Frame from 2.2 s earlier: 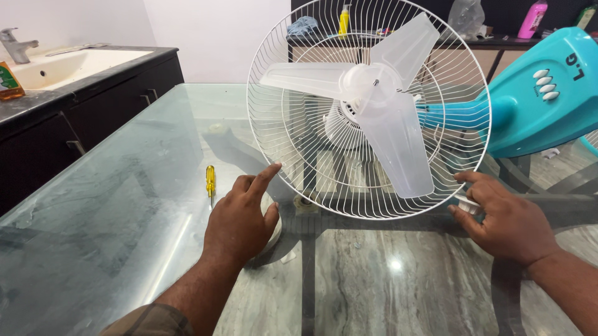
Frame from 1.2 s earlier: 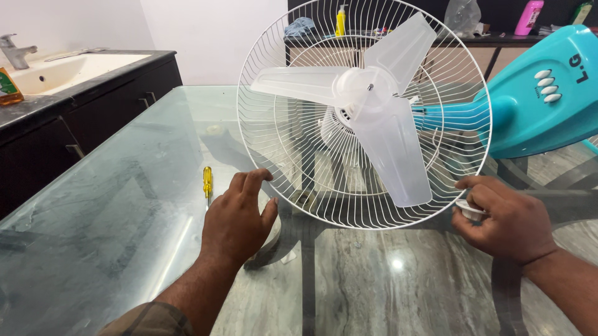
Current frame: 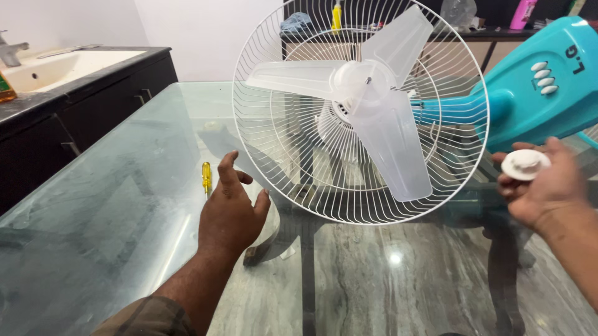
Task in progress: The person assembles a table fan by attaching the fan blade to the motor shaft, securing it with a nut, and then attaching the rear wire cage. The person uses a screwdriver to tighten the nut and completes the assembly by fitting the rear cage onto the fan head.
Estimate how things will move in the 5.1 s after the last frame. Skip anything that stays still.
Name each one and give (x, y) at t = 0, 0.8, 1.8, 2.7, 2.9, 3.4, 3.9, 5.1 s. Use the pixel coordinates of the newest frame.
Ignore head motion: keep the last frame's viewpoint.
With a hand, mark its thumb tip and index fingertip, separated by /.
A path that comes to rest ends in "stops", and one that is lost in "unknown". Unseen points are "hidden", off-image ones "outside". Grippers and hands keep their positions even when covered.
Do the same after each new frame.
white plastic blade nut: (525, 164) (497, 134) (462, 132) (432, 95) (433, 93) (420, 97) (413, 77) (367, 81)
left hand: (265, 197)/(232, 156) (266, 197)/(235, 158) (267, 197)/(240, 153) (267, 198)/(243, 152) (266, 198)/(243, 152) (267, 197)/(243, 150) (264, 169)/(243, 135) (281, 165)/(254, 128)
right hand: (554, 143)/(519, 149) (541, 109)/(476, 138) (489, 111)/(446, 135) (460, 84)/(425, 92) (458, 81)/(419, 92) (443, 83)/(420, 93) (437, 65)/(415, 76) (372, 93)/(372, 67)

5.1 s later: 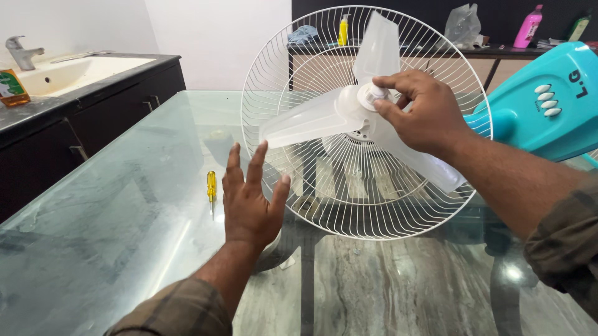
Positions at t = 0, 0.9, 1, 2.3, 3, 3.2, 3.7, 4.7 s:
right hand: (377, 107)/(378, 82) (376, 106)/(386, 86) (376, 105)/(389, 86) (385, 107)/(377, 87) (378, 107)/(380, 85) (374, 106)/(384, 88) (390, 108)/(376, 89) (372, 102)/(381, 85)

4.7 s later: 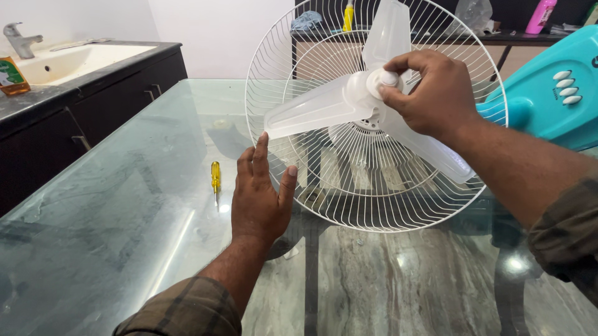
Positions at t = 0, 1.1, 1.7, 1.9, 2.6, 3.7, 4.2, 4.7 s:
teal table fan with white wire cage: (398, 115) (398, 115) (398, 115) (398, 115) (398, 115) (383, 115) stops
translucent three-wing fan blade: (373, 92) (373, 95) (368, 96) (370, 96) (372, 93) (383, 93) (385, 98) (381, 99)
left hand: (293, 170)/(261, 136) (292, 169)/(261, 135) (292, 170)/(259, 136) (291, 170)/(259, 136) (290, 169)/(259, 137) (378, 129)/(359, 65) (383, 122)/(369, 93) (382, 120)/(373, 61)
right hand: (382, 90)/(391, 71) (379, 91)/(395, 68) (383, 87)/(390, 46) (383, 91)/(405, 45) (419, 87)/(436, 39) (484, 163)/(466, 180) (481, 168)/(466, 189) (476, 171)/(464, 190)

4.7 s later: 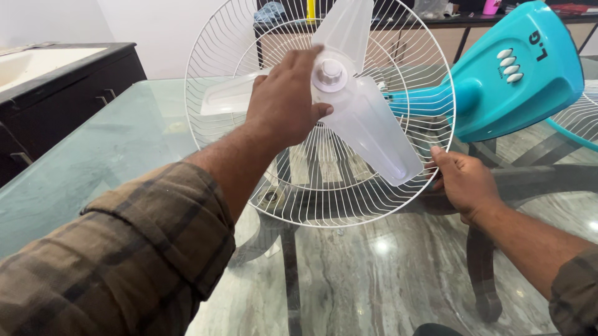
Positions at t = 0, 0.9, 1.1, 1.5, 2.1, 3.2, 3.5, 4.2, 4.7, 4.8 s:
left hand: (335, 106)/(319, 45) (344, 109)/(326, 48) (346, 115)/(325, 56) (344, 111)/(317, 64) (347, 108)/(320, 63) (340, 108)/(324, 53) (335, 90)/(328, 53) (331, 84)/(337, 60) (340, 83)/(319, 62) (339, 86)/(325, 58)

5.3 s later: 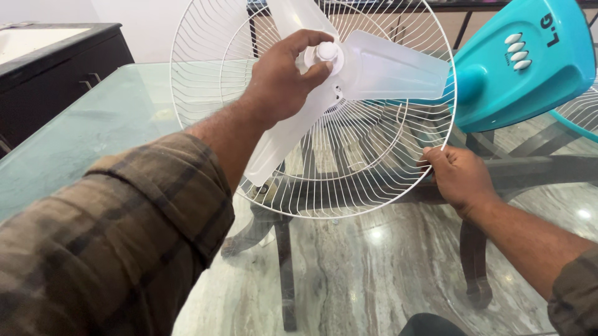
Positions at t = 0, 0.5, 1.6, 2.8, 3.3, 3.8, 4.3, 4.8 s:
white plastic blade nut: (326, 54) (327, 51) (287, 41) stops
teal table fan with white wire cage: (341, 94) (342, 92) (342, 84) (342, 86) (328, 91) (321, 86) (319, 80) (322, 75)
translucent three-wing fan blade: (331, 67) (331, 63) (288, 51) stops
left hand: (330, 68)/(328, 43) (339, 67)/(313, 44) (235, 157)/(216, 154) (250, 167)/(223, 150) (246, 170)/(197, 141) (250, 170)/(188, 148) (240, 171)/(188, 148) (252, 173)/(229, 158)
right hand: (428, 149)/(420, 165) (429, 148)/(421, 164) (430, 136)/(425, 162) (418, 152)/(415, 161) (394, 143)/(383, 158) (387, 137)/(378, 155) (388, 145)/(396, 141) (374, 158)/(420, 105)

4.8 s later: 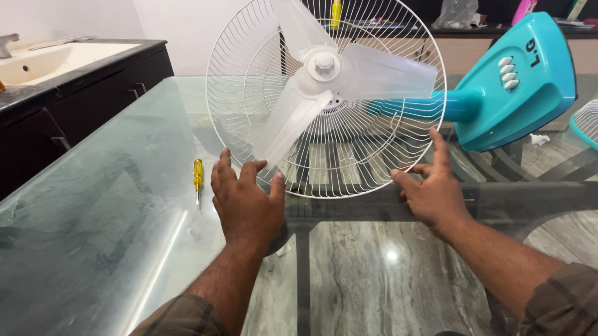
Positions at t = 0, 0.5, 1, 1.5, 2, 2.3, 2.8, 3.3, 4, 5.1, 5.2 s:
white plastic blade nut: (323, 65) (323, 65) (323, 65) (323, 65) (323, 65) (323, 65) (348, 70) (354, 74) (358, 71) (352, 74) (353, 75)
teal table fan with white wire cage: (350, 97) (362, 103) stops
translucent three-wing fan blade: (323, 74) (323, 74) (323, 74) (323, 74) (323, 74) (323, 74) (356, 72) (366, 76) (364, 78) (367, 80) (368, 81)
left hand: (280, 180)/(261, 165) (277, 175)/(252, 160) (293, 185)/(268, 159) (290, 150)/(265, 126) (301, 146)/(293, 119) (299, 107)/(289, 99) (355, 88)/(331, 55) (358, 87)/(340, 70) stops
right hand: (392, 174)/(438, 129) (427, 173)/(451, 143) (409, 182)/(442, 154) (413, 155)/(441, 119) (418, 167)/(421, 130) (433, 140)/(445, 88) (424, 117)/(444, 63) (413, 128)/(438, 85) (370, 214)/(360, 193) (405, 151)/(430, 115) (396, 166)/(421, 136)

